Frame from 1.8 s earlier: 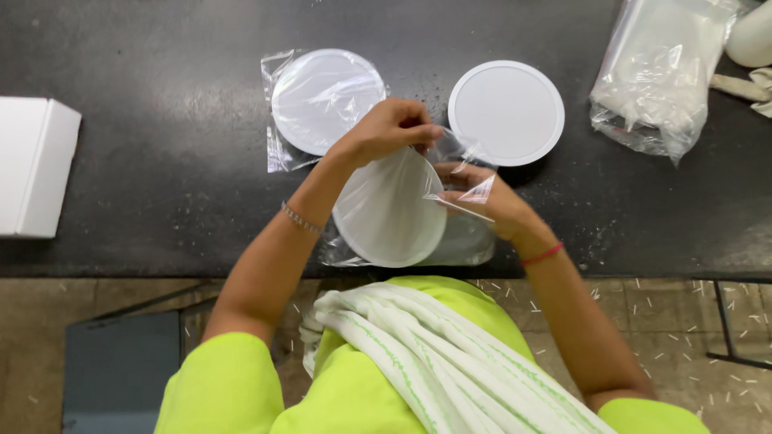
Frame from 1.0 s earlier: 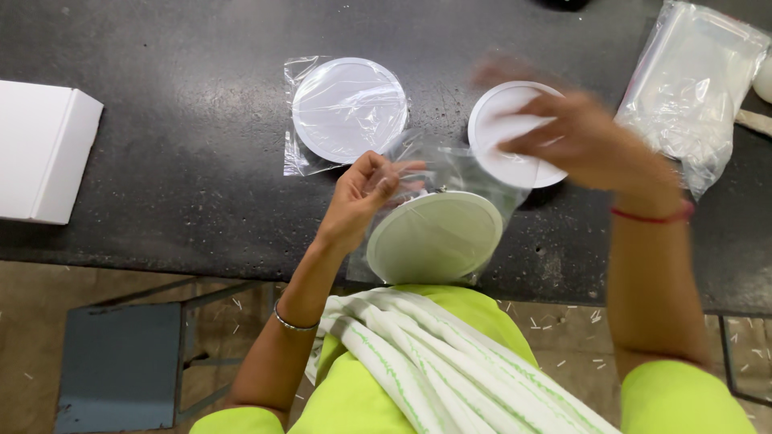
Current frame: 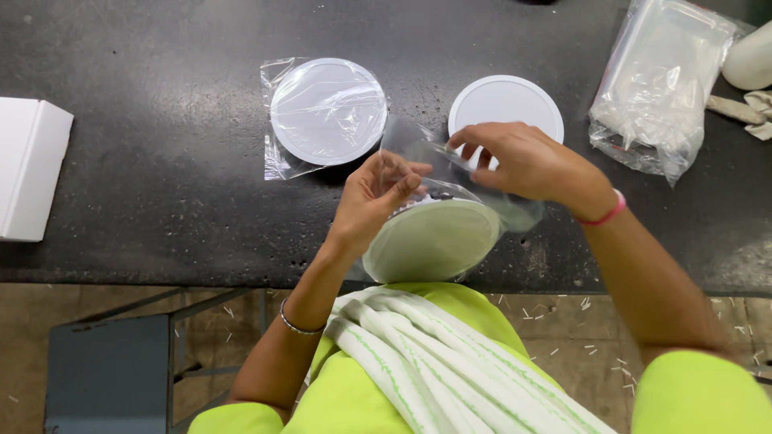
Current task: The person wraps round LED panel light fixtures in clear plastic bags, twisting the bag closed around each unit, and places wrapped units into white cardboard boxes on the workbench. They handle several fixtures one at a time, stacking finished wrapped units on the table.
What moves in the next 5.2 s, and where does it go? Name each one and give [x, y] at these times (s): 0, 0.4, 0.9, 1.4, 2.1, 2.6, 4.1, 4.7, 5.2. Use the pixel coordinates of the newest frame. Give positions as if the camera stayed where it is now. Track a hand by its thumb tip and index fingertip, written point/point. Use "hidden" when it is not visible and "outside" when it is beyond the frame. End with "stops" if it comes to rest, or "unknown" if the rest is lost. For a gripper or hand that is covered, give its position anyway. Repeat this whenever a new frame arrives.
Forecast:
round white LED panel light in clear bag: [431, 240] [432, 241] [430, 244] [432, 244] [432, 245] [433, 244] [443, 248] [448, 249] [451, 247]
left hand: [413, 179]/[409, 177] [405, 174]/[403, 173] [415, 182]/[406, 180] [427, 183]/[416, 185] [422, 189]/[432, 186] [426, 196]/[431, 189] [447, 201]/[446, 186] [446, 214]/[444, 204] [451, 210]/[445, 194]
right hand: [474, 176]/[456, 142] [526, 144]/[516, 136] [458, 210]/[443, 192] [453, 215]/[430, 184] [455, 217]/[440, 195] [456, 213]/[440, 196] [458, 194]/[458, 175] [468, 205]/[460, 193] [466, 208]/[458, 194]

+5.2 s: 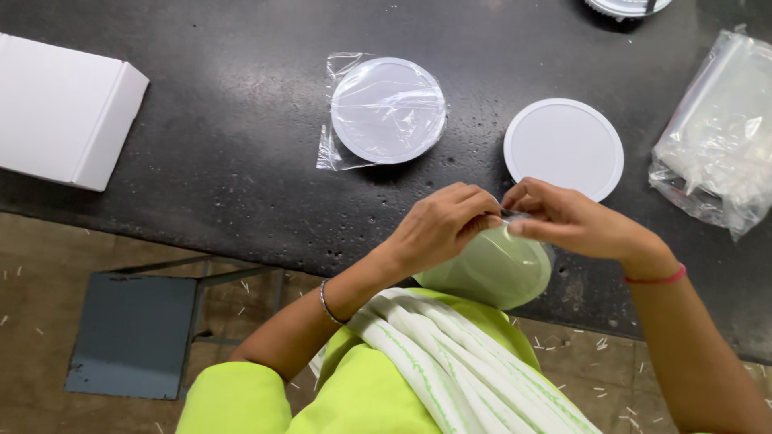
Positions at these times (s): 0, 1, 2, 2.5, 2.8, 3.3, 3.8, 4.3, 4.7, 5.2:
round white LED panel light in clear bag: [489, 263] [384, 106] stops
clear plastic bag: hidden hidden [688, 270] [609, 212] [613, 217] [458, 168] [455, 183] [441, 182] [449, 213] [437, 146]
left hand: [498, 227]/[494, 210] [313, 152]/[330, 152] [689, 221]/[702, 178] [591, 152]/[585, 145] [536, 240]/[543, 198] [405, 146]/[406, 135] [410, 155]/[411, 141] [377, 136]/[384, 143] [365, 140]/[371, 151] [351, 156]/[343, 168]
right hand: [510, 227]/[503, 211] [401, 187]/[395, 169] [710, 226]/[738, 198] [665, 185]/[678, 173] [703, 146]/[705, 148] [607, 155]/[654, 124] [506, 107]/[516, 93] [552, 97]/[537, 110] [544, 122]/[528, 139] [545, 90]/[522, 58]

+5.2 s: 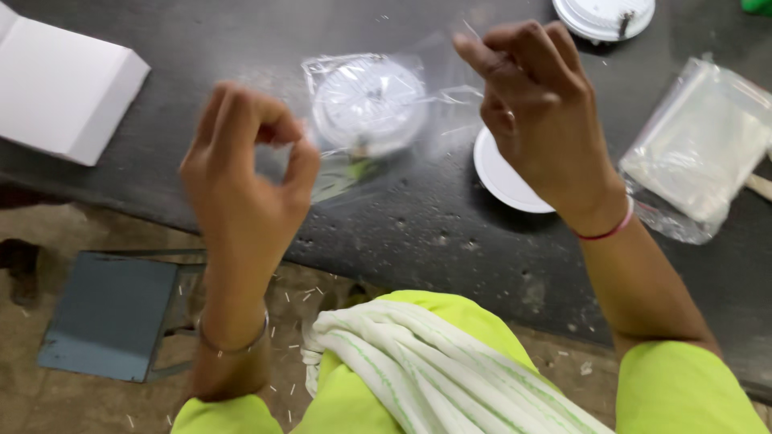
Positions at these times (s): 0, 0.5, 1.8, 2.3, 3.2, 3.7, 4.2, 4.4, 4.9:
round white LED panel light: [521, 164] [521, 164] [506, 218] [497, 221] [541, 238] [560, 244] [497, 239] [486, 239] [454, 229]
clear plastic bag: [386, 127] [340, 218] [338, 218] [331, 233] [395, 223] [452, 226] [419, 236] [422, 234] [445, 224]
left hand: [306, 130]/[295, 139] [382, 258]/[396, 241] [356, 264]/[358, 242] [386, 250]/[382, 244] [443, 262]/[455, 205] [502, 271]/[522, 213] [489, 283]/[501, 227] [481, 292]/[498, 230] [506, 293]/[532, 232]
right hand: [490, 82]/[463, 48] [524, 199]/[520, 169] [566, 241]/[545, 217] [554, 242]/[538, 226] [607, 272]/[590, 248] [614, 288]/[605, 262] [550, 275]/[537, 252] [538, 271]/[526, 250] [504, 264]/[493, 242]

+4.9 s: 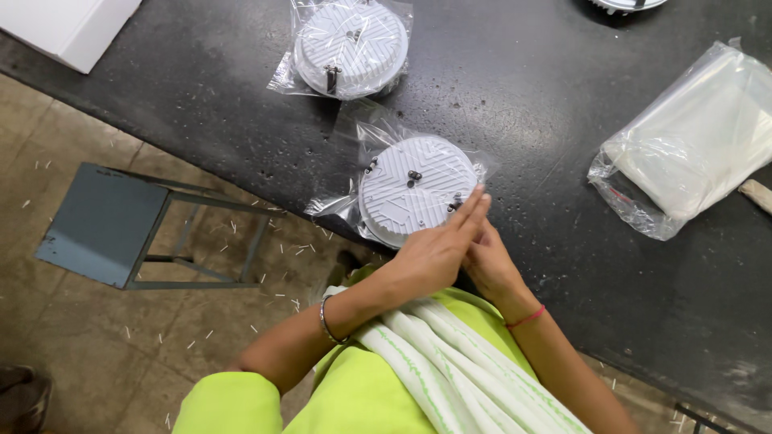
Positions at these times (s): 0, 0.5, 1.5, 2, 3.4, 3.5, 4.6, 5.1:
round white LED panel light: [419, 190] [392, 176] [400, 173] [404, 215] [414, 218] [413, 218] [404, 211] [464, 170]
clear plastic bag: [402, 178] [393, 174] [408, 156] [412, 201] [416, 207] [415, 206] [406, 204] [462, 169]
left hand: [446, 255]/[481, 197] [409, 283]/[443, 220] [369, 151]/[367, 123] [386, 161]/[392, 159] [430, 176]/[415, 164] [424, 175]/[419, 146] [396, 164]/[417, 163] [299, 40]/[276, 20]
right hand: [457, 230]/[454, 208] [424, 215]/[424, 196] [565, 140]/[578, 109] [430, 173]/[422, 161] [436, 164]/[443, 171] [435, 164]/[441, 172] [432, 193]/[432, 180] [518, 162]/[527, 163]

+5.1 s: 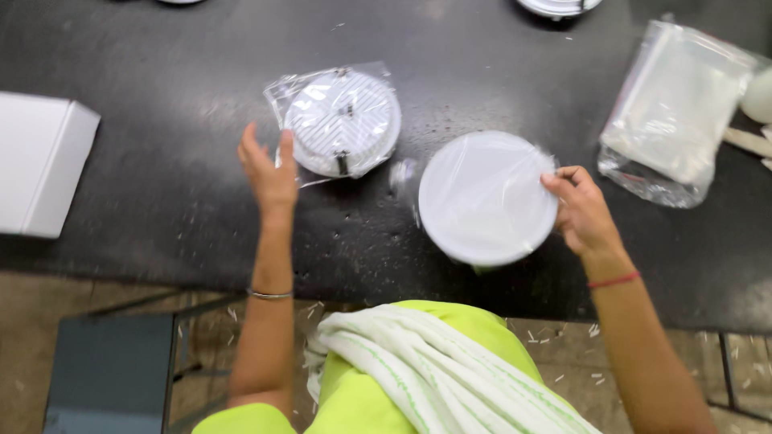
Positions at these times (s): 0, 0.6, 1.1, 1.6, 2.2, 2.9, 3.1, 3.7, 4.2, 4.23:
round white LED panel light in clear bag: [344, 119] [410, 89] [417, 86] stops
round white LED panel light in clear bag: hidden [401, 112] [417, 105] [453, 105] hidden hidden hidden hidden hidden hidden
round white LED panel light: [487, 198] [528, 89] stops
clear plastic bag: [485, 198] [529, 87] stops
clear plastic bag: hidden hidden hidden hidden hidden [719, 234] [727, 252] [542, 232] [520, 240] [521, 234]
pack of clear plastic bags: [675, 111] [675, 111] [675, 111] [675, 111] [687, 100] stops
left hand: [294, 131]/[261, 118] [383, 98]/[360, 82] [384, 89]/[344, 69] [579, 176]/[574, 151] [637, 176]/[640, 145] [615, 179]/[643, 146] [572, 179]/[580, 167] [567, 166]/[555, 156] [527, 165]/[478, 177] [524, 161]/[476, 176]
right hand: [543, 179]/[548, 176] [547, 155]/[552, 148] [651, 145]/[666, 125] [679, 120]/[678, 110] [646, 138]/[641, 132] outside outside [683, 208]/[666, 147] [606, 181]/[602, 176] [612, 184]/[612, 177]

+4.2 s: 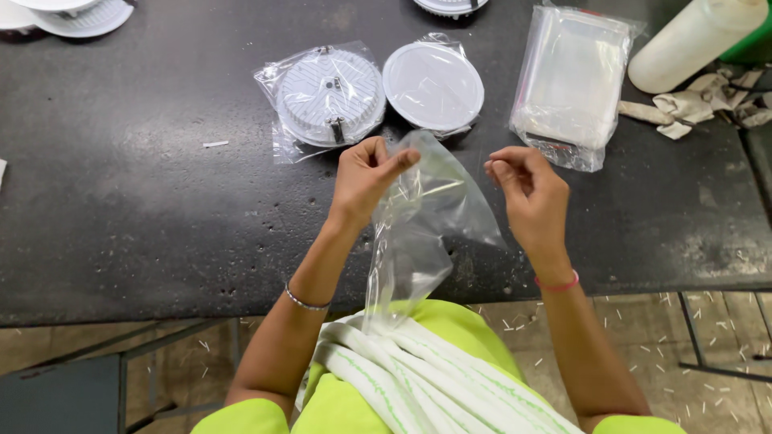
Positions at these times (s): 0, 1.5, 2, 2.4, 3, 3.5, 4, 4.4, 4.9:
clear plastic bag: [425, 223] [516, 192] [459, 195] [419, 208] [318, 202] [235, 195] [22, 137] [136, 155] [207, 183]
clear plastic bag: hidden [576, 165] [530, 166] stops
left hand: [413, 152]/[377, 172] [564, 71]/[555, 76] [480, 109]/[468, 71] [378, 113]/[344, 72] [229, 146]/[232, 153] [123, 159]/[155, 176] outside [166, 233]/[152, 238] [251, 249]/[222, 265]
right hand: [495, 164]/[496, 157] [529, 176]/[528, 149] [521, 149]/[508, 132] [444, 159]/[437, 152] [370, 109]/[367, 108] [269, 100]/[269, 106] [102, 42]/[98, 36] [240, 173]/[221, 164] [271, 192]/[255, 162]

